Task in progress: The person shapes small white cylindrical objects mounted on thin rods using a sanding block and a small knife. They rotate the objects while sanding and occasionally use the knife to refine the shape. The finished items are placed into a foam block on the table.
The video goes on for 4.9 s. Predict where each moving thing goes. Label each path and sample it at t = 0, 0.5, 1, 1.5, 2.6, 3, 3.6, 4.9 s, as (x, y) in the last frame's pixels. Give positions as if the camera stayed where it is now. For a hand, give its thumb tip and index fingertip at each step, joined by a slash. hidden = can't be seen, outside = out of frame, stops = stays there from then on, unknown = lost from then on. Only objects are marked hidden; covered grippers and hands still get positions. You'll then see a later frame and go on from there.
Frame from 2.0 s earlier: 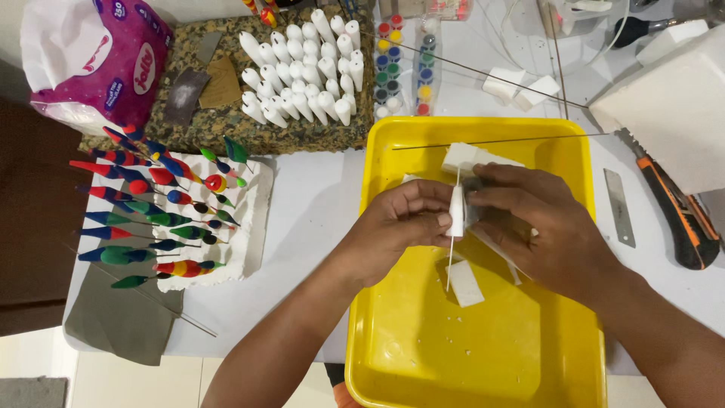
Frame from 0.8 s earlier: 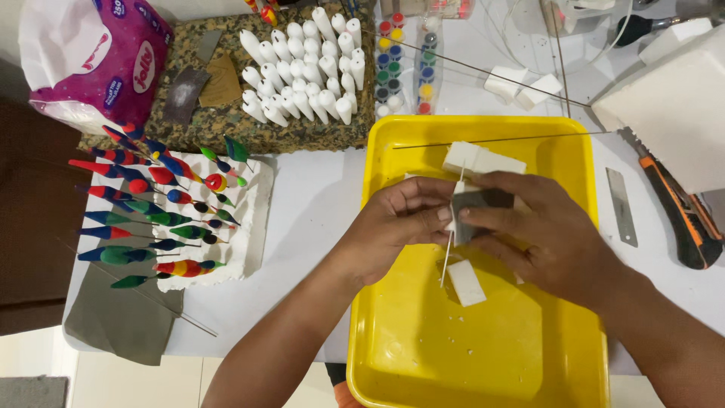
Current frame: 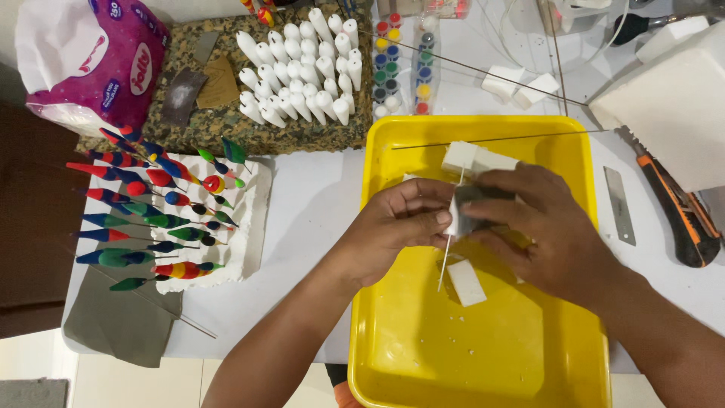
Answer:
white tapered foam float body: (454, 212) (457, 207) (453, 202) (456, 206) (456, 201) (457, 199) (455, 209) (465, 197)
thin white rod: (449, 239) (455, 234) (455, 236) (454, 235) (456, 235) (456, 236) (456, 237) (499, 192)
dark gray sandpaper piece: (480, 210) (479, 208) (475, 215) (490, 193) (478, 213) (477, 216) (501, 192) (505, 230)
right hand: (474, 239)/(466, 217) (479, 234)/(472, 209) (472, 239)/(461, 223) (480, 221)/(476, 195) (475, 236)/(463, 216) (476, 233)/(468, 213) (492, 215)/(489, 176) (548, 184)/(548, 184)

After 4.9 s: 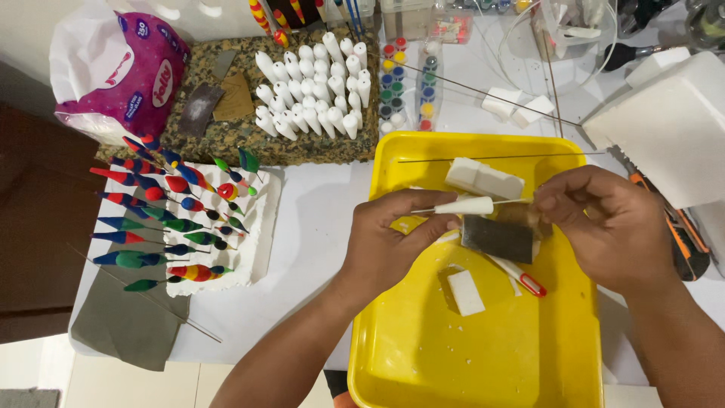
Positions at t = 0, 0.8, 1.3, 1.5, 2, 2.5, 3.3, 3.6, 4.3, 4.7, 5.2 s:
white tapered foam float body: (467, 206) (476, 219) (472, 237) (472, 237) (468, 239) (473, 244) (473, 237) (460, 228) (459, 227) (454, 222) (460, 223)
thin white rod: (498, 203) (512, 209) (510, 246) (499, 254) hidden hidden hidden hidden hidden hidden hidden
dark gray sandpaper piece: (497, 238) (497, 238) (497, 238) (497, 238) (497, 238) (497, 238) (497, 238) (495, 237) (512, 226) (505, 215) (474, 216)
left hand: (455, 220)/(450, 201) (438, 220)/(440, 226) (473, 247)/(479, 226) (472, 244)/(472, 225) (468, 245)/(467, 227) (469, 250)/(471, 231) (466, 245)/(473, 222) (458, 237)/(466, 212) (452, 237)/(462, 214) (463, 236)/(454, 212) (453, 221)/(455, 217)
right hand: (544, 196)/(544, 196) (550, 197)/(546, 197) (529, 254)/(545, 250) (519, 267)/(516, 267) (491, 260)/(481, 243) (496, 262)/(490, 246) (542, 214)/(535, 188) (481, 254)/(484, 215) (494, 243)/(500, 203) (501, 241)/(503, 200) (486, 246)/(481, 214)

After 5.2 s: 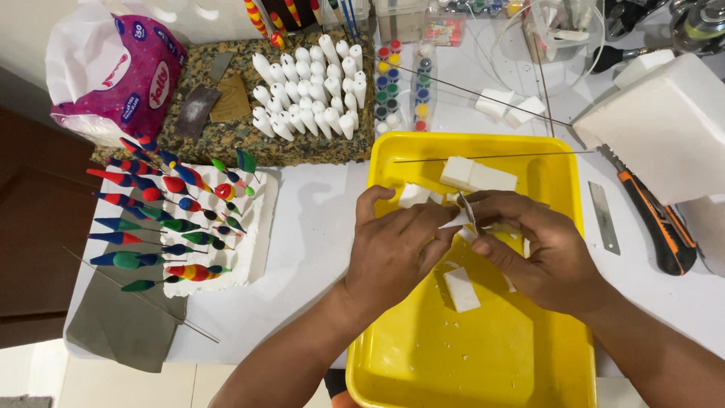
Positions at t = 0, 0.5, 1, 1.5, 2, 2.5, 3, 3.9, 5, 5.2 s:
right hand: (480, 243)/(475, 212) (477, 249)/(480, 212) (477, 240)/(473, 206) (486, 226)/(479, 195) (485, 235)/(477, 201) (473, 239)/(468, 204) (475, 227)/(471, 203) (483, 230)/(478, 198) (476, 226)/(472, 201) (473, 237)/(471, 204)

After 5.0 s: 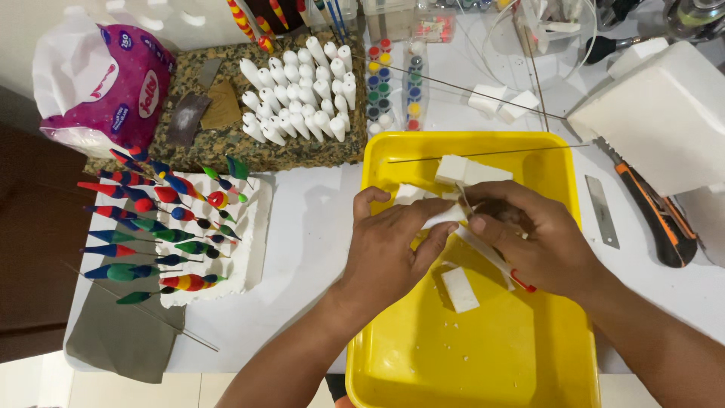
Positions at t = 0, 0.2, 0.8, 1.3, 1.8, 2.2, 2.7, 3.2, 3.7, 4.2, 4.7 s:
dark gray sandpaper piece: (467, 203) (462, 214) (470, 201) (461, 216) (465, 209) (465, 207) (470, 205) (472, 210) (466, 216) (467, 209) (494, 233)
right hand: (473, 228)/(469, 201) (469, 239)/(467, 205) (475, 225)/(470, 199) (473, 239)/(468, 204) (470, 234)/(465, 205) (469, 232)/(464, 206) (473, 231)/(469, 206) (478, 234)/(476, 200) (470, 240)/(468, 207) (468, 231)/(463, 205) (464, 259)/(472, 208)

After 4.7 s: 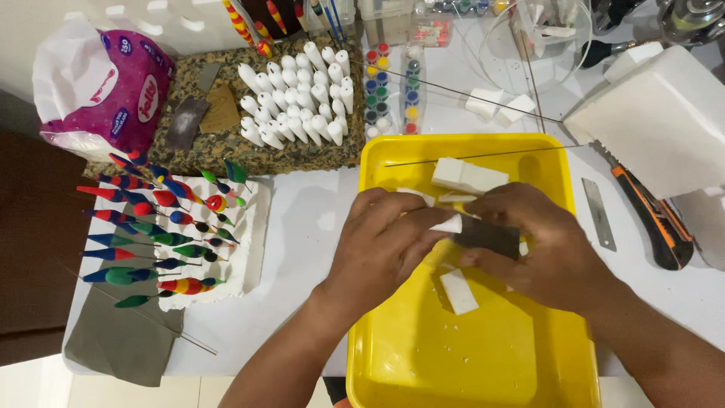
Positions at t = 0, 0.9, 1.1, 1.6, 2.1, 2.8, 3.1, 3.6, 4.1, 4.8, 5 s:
white tapered foam float body: (447, 224) (464, 231) (466, 232) (455, 219) (337, 187) (450, 190) (472, 203) (476, 236) (479, 256) (472, 246) (477, 248)
thin white rod: hidden hidden hidden hidden hidden hidden (453, 234) (454, 291) hidden hidden hidden
left hand: (442, 229)/(445, 212) (447, 225)/(453, 224) (454, 231)/(457, 227) (450, 229)/(453, 209) (340, 212)/(352, 176) (429, 221)/(442, 201) (445, 245)/(467, 203) (465, 261)/(476, 245) (465, 261)/(478, 244) (461, 251)/(470, 243) (464, 255)/(473, 243)
right hand: (461, 261)/(468, 210) (463, 253)/(463, 216) (483, 213)/(472, 223) (490, 216)/(469, 206) (521, 197)/(515, 191) (524, 208)/(509, 199) (522, 204)/(504, 190) (486, 236)/(470, 228) (486, 271)/(480, 242) (476, 255)/(473, 236) (481, 256)/(475, 234)

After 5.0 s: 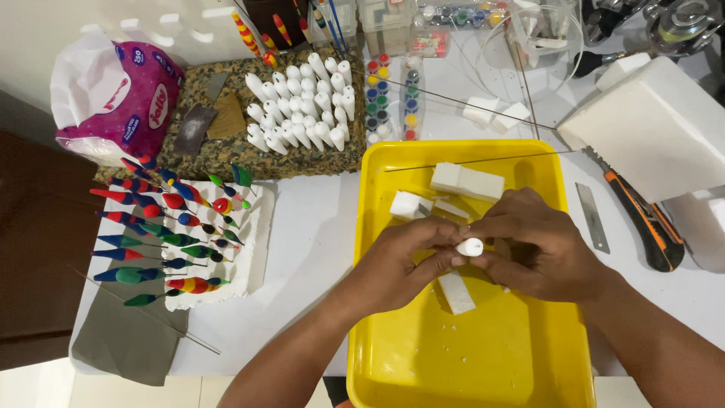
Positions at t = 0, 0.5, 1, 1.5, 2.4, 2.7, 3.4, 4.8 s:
white tapered foam float body: (470, 247) (454, 226) (425, 199) (432, 211) (430, 212) (437, 221) (444, 232) (443, 235)
thin white rod: hidden (443, 267) (423, 245) (425, 255) (417, 250) (427, 256) (445, 266) (445, 267)
dark gray sandpaper piece: (473, 240) (473, 240) (457, 276) (466, 265) (482, 211) (474, 211) (462, 237) (474, 212)
small white rectangular foam block: (457, 292) (457, 292) (457, 292) (457, 290) (474, 350) stops
left hand: (458, 254)/(466, 243) (456, 251)/(444, 236) (431, 220)/(425, 180) (436, 235)/(434, 192) (422, 218)/(440, 192) (426, 223)/(440, 201) (436, 231)/(442, 211) (439, 239)/(443, 217)
right hand: (474, 255)/(468, 234) (479, 257)/(463, 189) (472, 270)/(469, 260) (454, 278)/(453, 266) (491, 227)/(482, 204) (481, 246)/(491, 197) (466, 264)/(465, 235) (462, 249)/(462, 221)

